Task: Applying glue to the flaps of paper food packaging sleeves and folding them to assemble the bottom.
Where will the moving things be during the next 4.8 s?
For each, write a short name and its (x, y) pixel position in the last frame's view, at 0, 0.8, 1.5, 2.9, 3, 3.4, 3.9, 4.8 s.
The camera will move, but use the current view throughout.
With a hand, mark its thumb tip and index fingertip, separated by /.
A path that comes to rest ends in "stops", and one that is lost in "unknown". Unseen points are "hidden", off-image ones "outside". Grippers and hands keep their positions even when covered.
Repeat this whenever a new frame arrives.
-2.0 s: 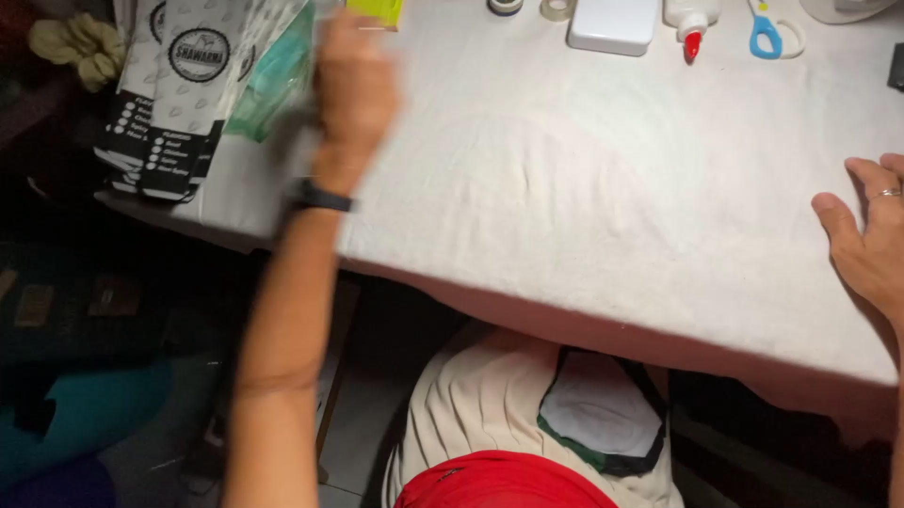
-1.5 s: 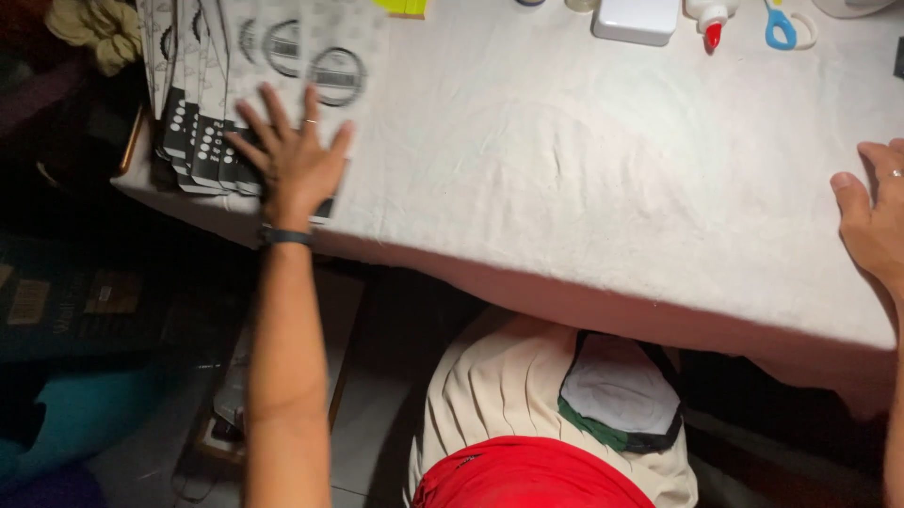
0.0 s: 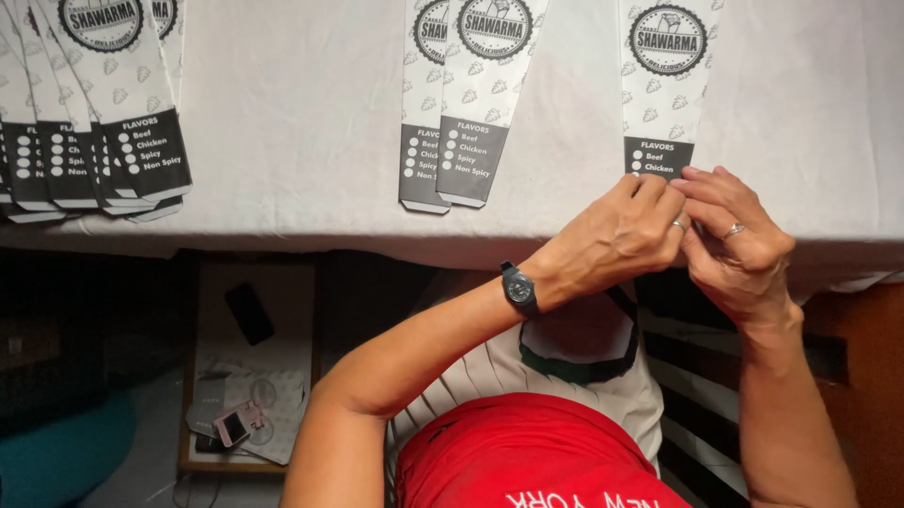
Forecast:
shawarma paper sleeve: (667, 73) (668, 81) (675, 83) outside outside stops
shawarma paper sleeve: (484, 68) (484, 68) (484, 68) (628, 73) (632, 71) (632, 80) (636, 86) (792, 89)
left hand: (668, 207)/(662, 223) (644, 220)/(641, 224) (657, 226)/(647, 223) (595, 220)/(639, 168) (628, 200)/(641, 177) (624, 236)/(619, 207) (627, 218)/(621, 212) (755, 225)/(775, 189)
right hand: (684, 212)/(674, 206) (665, 238)/(677, 224) (678, 219)/(685, 222) outside (893, 197)/(884, 178) (638, 228)/(642, 209) (643, 218)/(653, 219) outside

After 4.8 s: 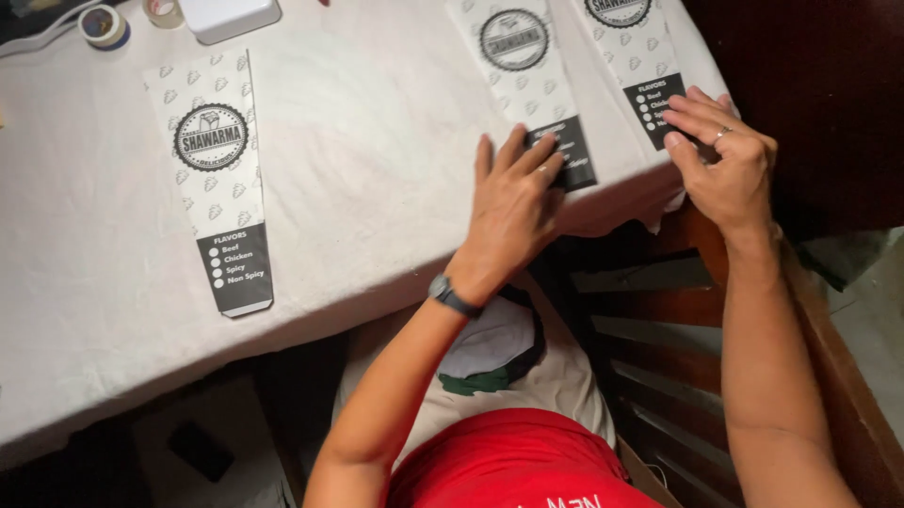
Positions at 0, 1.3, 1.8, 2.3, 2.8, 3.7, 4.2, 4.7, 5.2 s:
shawarma paper sleeve: (528, 73) (603, 53) stops
shawarma paper sleeve: (219, 178) (227, 177) (384, 131) (384, 134) (386, 132) (532, 81) (554, 69) stops
left hand: (558, 194)/(558, 158) (324, 248)/(298, 234) (442, 256)/(428, 219) (431, 249)/(421, 243) (423, 244)/(421, 218) (563, 192)/(568, 155) (589, 158)/(580, 148) (598, 150)/(581, 127) (190, 219)/(146, 198)
right hand: (675, 132)/(669, 111) (714, 135)/(715, 117) (444, 256)/(440, 236) (439, 240)/(442, 236) (446, 234)/(447, 225) (618, 155)/(619, 134) (628, 155)/(620, 139) (631, 154)/(623, 137) (584, 172)/(579, 163)

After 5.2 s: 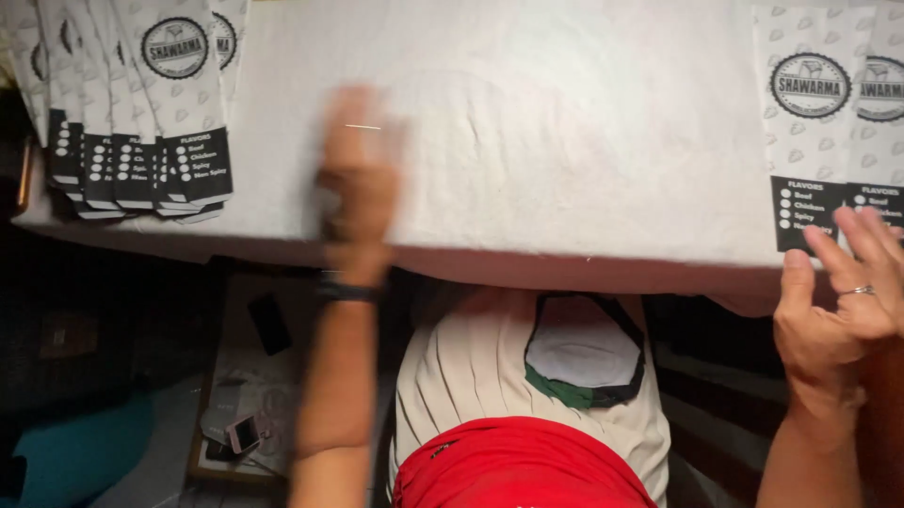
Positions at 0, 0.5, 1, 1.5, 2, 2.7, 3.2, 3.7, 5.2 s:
shawarma paper sleeve: hidden (386, 107) (578, 114) (623, 117) (618, 119) (703, 125) (753, 121) (760, 124) (760, 124)
shawarma paper sleeve: hidden (335, 115) (511, 113) (510, 106) (510, 106) (510, 106) (510, 106) (510, 106) (621, 119)
shawarma paper sleeve: hidden hidden (437, 119) (484, 116) stops
left hand: (402, 132)/(384, 100) (409, 177)/(379, 130) (520, 186)/(497, 133) (609, 257)/(604, 229) (608, 241)/(600, 233) (668, 246)/(690, 217) (715, 241)/(739, 212) (579, 225)/(595, 178) (589, 234)/(598, 226)
right hand: (805, 245)/(807, 233) (611, 228)/(604, 209) (583, 249)/(580, 211) (612, 254)/(619, 234) (624, 238)/(629, 238) (803, 242)/(808, 226) (803, 246)/(808, 234) (792, 244)/(800, 235) (631, 235)/(636, 234)

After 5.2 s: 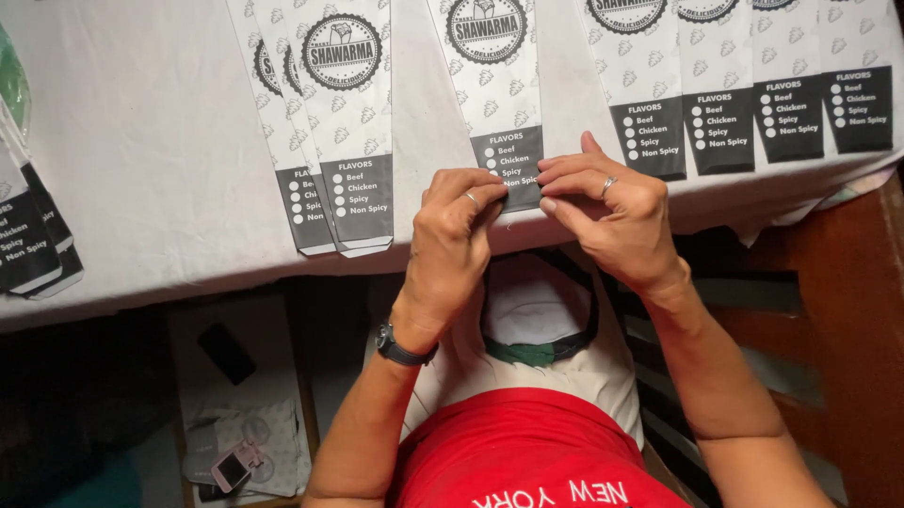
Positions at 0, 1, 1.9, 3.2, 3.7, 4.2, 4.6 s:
shawarma paper sleeve: (496, 71) (569, 56) stops
shawarma paper sleeve: (347, 99) (347, 99) (482, 72) (489, 72) (505, 67) (494, 70) (494, 70)
shawarma paper sleeve: (302, 107) (302, 107) (302, 107) (302, 107) (302, 107) (388, 87) (426, 84)
left hand: (500, 202)/(506, 192) (555, 191)/(569, 153) (503, 205)/(494, 182) (499, 210)/(500, 177) (506, 206)/(507, 171) (426, 212)/(432, 160) (480, 204)/(463, 176)
right hand: (539, 196)/(543, 195) (647, 181)/(664, 149) (545, 211)/(548, 188) (599, 182)/(586, 164) (581, 187)/(581, 166) (519, 204)/(516, 183) (515, 208)/(515, 186)

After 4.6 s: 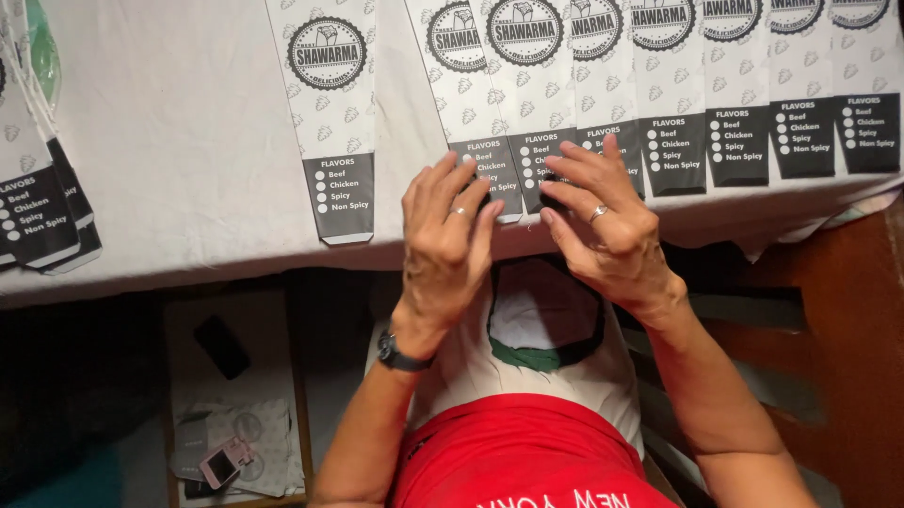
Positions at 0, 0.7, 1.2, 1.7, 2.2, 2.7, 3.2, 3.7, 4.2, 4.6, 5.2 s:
shawarma paper sleeve: (333, 99) (333, 99) (328, 95) (400, 90) stops
shawarma paper sleeve: hidden hidden hidden hidden hidden hidden hidden outside (20, 120) (293, 100) (288, 110)
left hand: (504, 204)/(489, 176) (489, 212)/(485, 204) (373, 206)/(372, 183) (444, 203)/(437, 177) (452, 199)/(443, 174) (445, 239)/(427, 217) (427, 224)/(424, 217) (370, 199)/(394, 192) (216, 135)/(111, 126) (375, 164)/(359, 114) (389, 165)/(372, 127)
right hand: (538, 209)/(540, 188) (507, 205)/(516, 207) (513, 204)/(504, 200) (558, 190)/(546, 173) (539, 201)/(535, 185) (448, 235)/(448, 218) (441, 215)/(447, 216) (450, 219)/(445, 213) (451, 219)/(437, 208) (464, 216)/(424, 209) (458, 221)/(425, 206)

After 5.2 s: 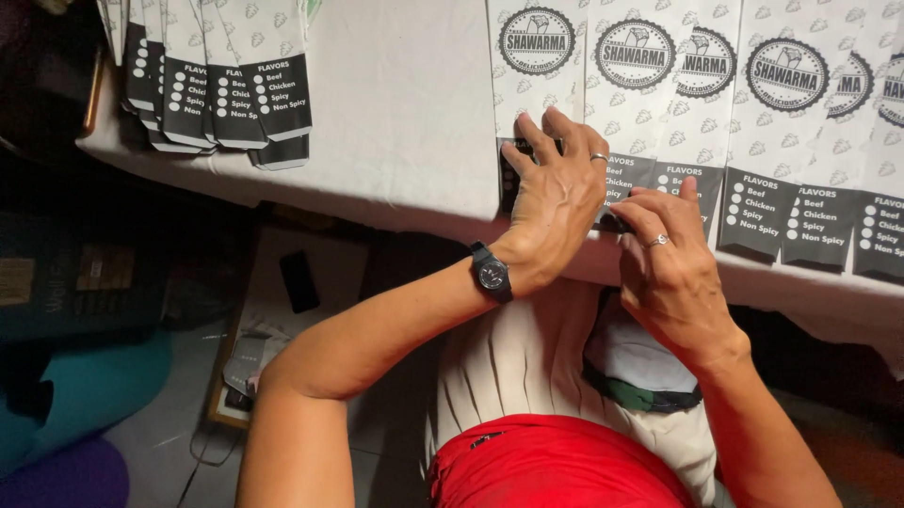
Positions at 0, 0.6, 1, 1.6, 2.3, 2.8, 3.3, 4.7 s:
shawarma paper sleeve: (534, 85) (539, 81) (550, 79) (552, 83) (550, 91) (556, 85) stops
shawarma paper sleeve: hidden hidden hidden (279, 28) (279, 28) (342, 45) (495, 77) (495, 78)
left hand: (570, 162)/(571, 122) (522, 144)/(538, 120) (526, 187)/(536, 141) (524, 222)/(527, 200) (500, 205)/(523, 195) (425, 157)/(386, 110) (504, 188)/(494, 149) (333, 104)/(273, 75)
right hand: (638, 234)/(615, 209) (644, 235)/(612, 216) (638, 235)/(608, 210) (541, 223)/(551, 210) (563, 212)/(557, 214) (561, 209)/(554, 206) (572, 209)/(546, 202) (506, 203)/(488, 196)

